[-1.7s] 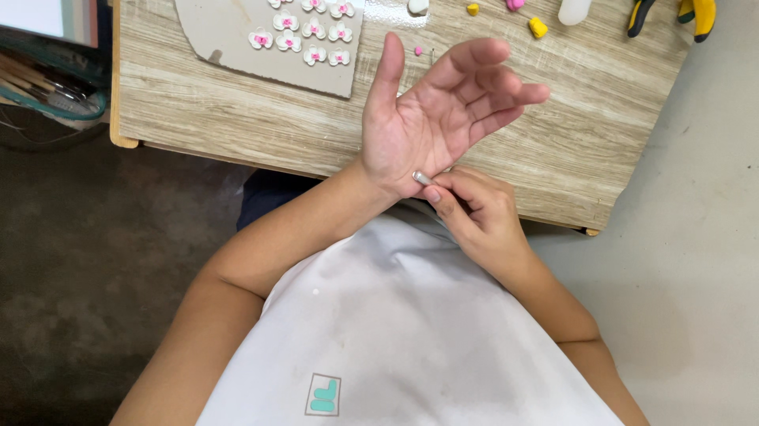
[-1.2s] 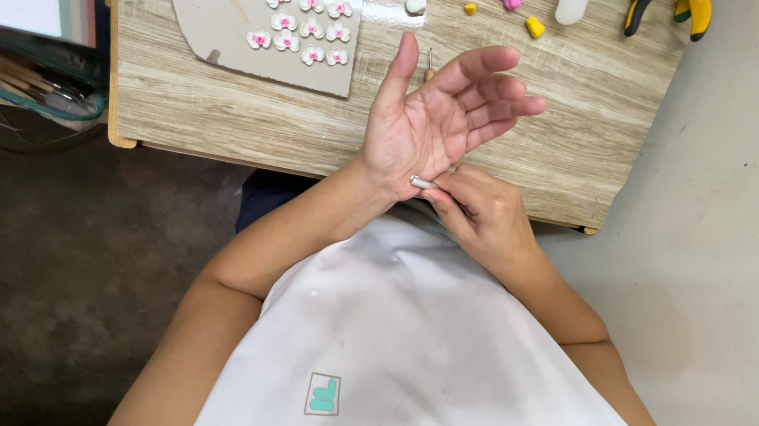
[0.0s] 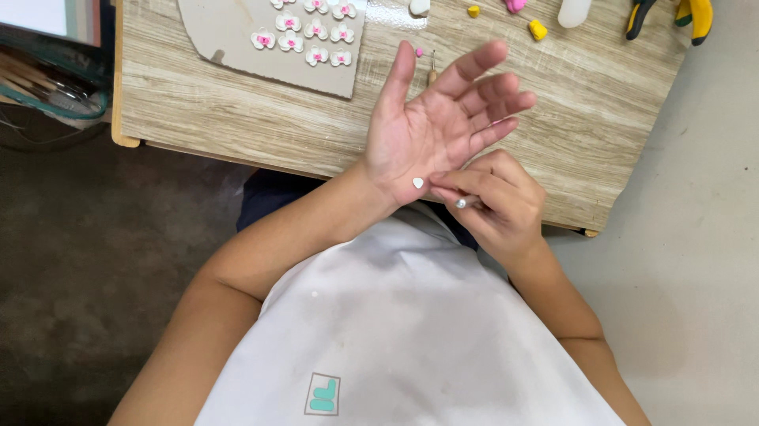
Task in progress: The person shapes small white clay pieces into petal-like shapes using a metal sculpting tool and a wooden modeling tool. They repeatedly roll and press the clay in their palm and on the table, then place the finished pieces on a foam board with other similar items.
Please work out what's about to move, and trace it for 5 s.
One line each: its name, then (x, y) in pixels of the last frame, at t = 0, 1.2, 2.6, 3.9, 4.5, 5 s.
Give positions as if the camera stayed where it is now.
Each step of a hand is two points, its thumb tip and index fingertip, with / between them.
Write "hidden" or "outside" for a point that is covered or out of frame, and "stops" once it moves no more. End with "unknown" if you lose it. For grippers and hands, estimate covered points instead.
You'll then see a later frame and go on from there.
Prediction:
metal craft knife: (467, 202) (456, 198) (494, 159) (462, 187) (441, 190) (443, 192)
white clay petal: (417, 182) (421, 187) (464, 144) (411, 175) (413, 177) (416, 179)
left hand: (403, 40)/(500, 44) (415, 53)/(513, 78) (460, 146)/(457, 139) (414, 45)/(492, 42) (419, 49)/(509, 54) (422, 53)/(509, 66)
right hand: (436, 190)/(438, 178) (426, 193)/(430, 180) (464, 149)/(468, 147) (456, 182)/(449, 150) (430, 188)/(428, 165) (436, 187)/(429, 168)

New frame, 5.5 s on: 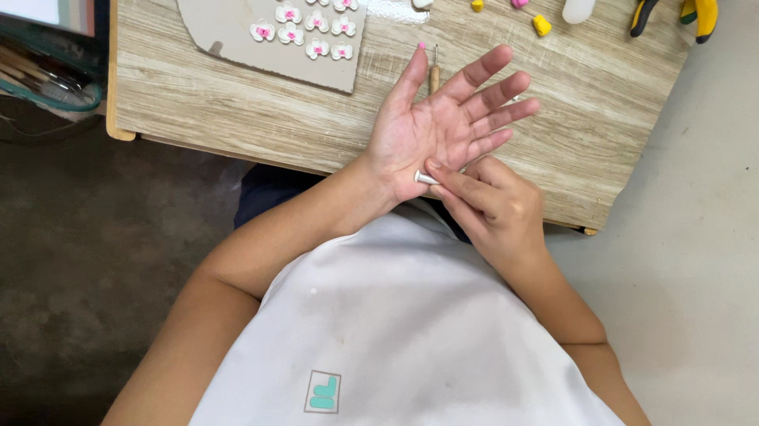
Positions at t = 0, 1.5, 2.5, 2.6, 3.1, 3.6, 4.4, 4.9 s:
metal craft knife: (446, 188) (447, 186) (453, 185) (452, 186) (443, 192) (499, 169) (502, 159) (500, 158)
white clay petal: (417, 176) (413, 178) (404, 175) (402, 175) (410, 189) (463, 160) (462, 144) (461, 148)
left hand: (421, 46)/(508, 56) (411, 45)/(500, 47) (406, 52)/(473, 30) (397, 48)/(469, 30) (406, 50)/(506, 67) (460, 143)/(464, 145) (454, 146)/(459, 139) (452, 148)/(456, 145)
right hand: (438, 185)/(432, 164) (432, 187)/(430, 164) (439, 185)/(432, 165) (438, 187)/(433, 163) (423, 186)/(416, 181) (464, 157)/(471, 155) (461, 144)/(465, 137) (457, 149)/(466, 146)

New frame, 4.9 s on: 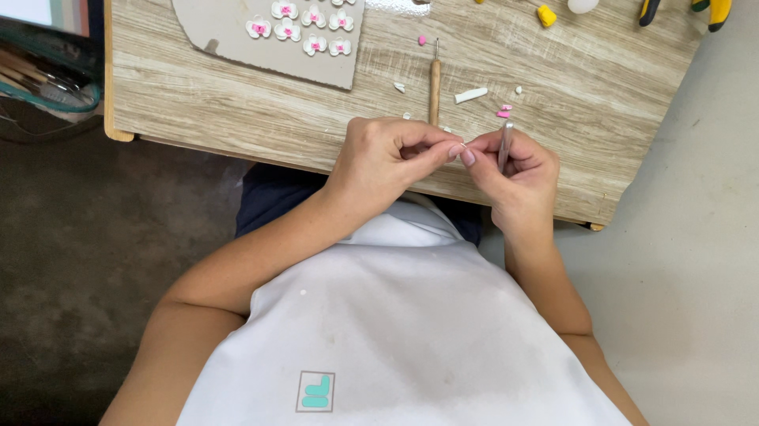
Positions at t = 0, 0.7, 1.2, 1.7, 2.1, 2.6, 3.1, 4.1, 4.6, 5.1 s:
metal craft knife: (503, 155) (501, 155) (501, 154) (503, 154) (501, 159) (504, 152) (495, 139) (496, 152) stops
wooden ball-tipped modeling tool: (434, 105) (434, 105) (434, 105) (434, 105) (434, 105) (434, 105) (434, 105) (432, 105) (486, 101) (504, 162)
white clay petal: (463, 146) (461, 146) (463, 149) (466, 142) (463, 149) (442, 142) (399, 124) (388, 116) (390, 116) hidden
left hand: (453, 146)/(457, 143) (452, 148)/(452, 146) (453, 151)/(455, 151) (451, 142)/(461, 140) (462, 155)/(470, 132) (442, 150)/(446, 132) (397, 132)/(402, 122) (379, 118)/(378, 111) (384, 122)/(377, 120) (393, 114)/(380, 115)
right hand: (459, 146)/(468, 143) (459, 148)/(467, 142) (460, 149)/(469, 146) (467, 143)/(473, 145) (468, 147)/(474, 149) (478, 141)/(468, 134) (485, 134)/(502, 116) (428, 114)/(444, 116) (472, 97)/(480, 103) (486, 154)/(510, 156)

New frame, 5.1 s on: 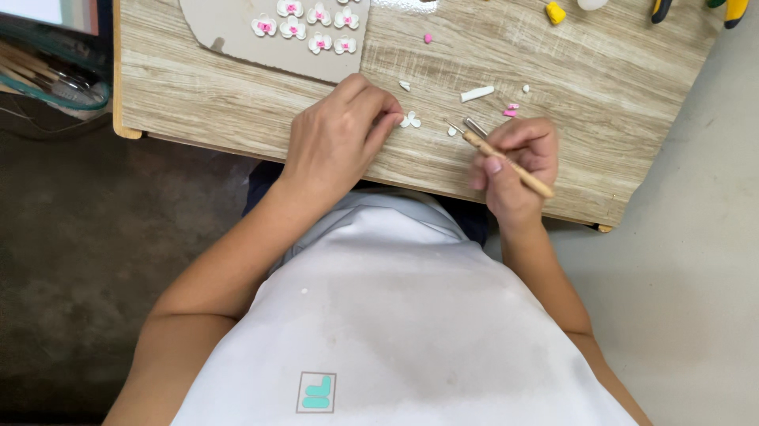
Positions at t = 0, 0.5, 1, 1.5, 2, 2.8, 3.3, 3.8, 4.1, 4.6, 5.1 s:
wooden ball-tipped modeling tool: (508, 164) (516, 151) (496, 159) (462, 167) stops
right hand: (491, 155)/(516, 157) (493, 157)/(482, 146) (472, 169)/(489, 156) (443, 158)/(457, 160) stops

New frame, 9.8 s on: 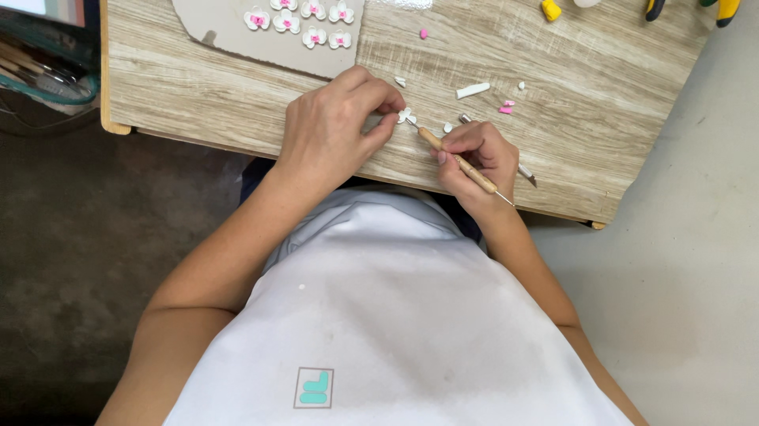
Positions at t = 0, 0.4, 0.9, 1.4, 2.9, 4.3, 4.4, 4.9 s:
wooden ball-tipped modeling tool: (458, 161) (456, 159) (458, 160) (466, 166) (495, 173) (486, 171) (486, 171) (471, 166)
white clay petal: (447, 127) (447, 127) (447, 127) (447, 127) (447, 127) (446, 125) (445, 125) (425, 118)
right hand: (441, 151)/(453, 154) (440, 152)/(451, 153) (438, 146)/(448, 147) (443, 153)/(452, 152) (481, 156)/(492, 160) (470, 157)/(483, 162) (471, 157)/(483, 162) (453, 154)/(466, 155)

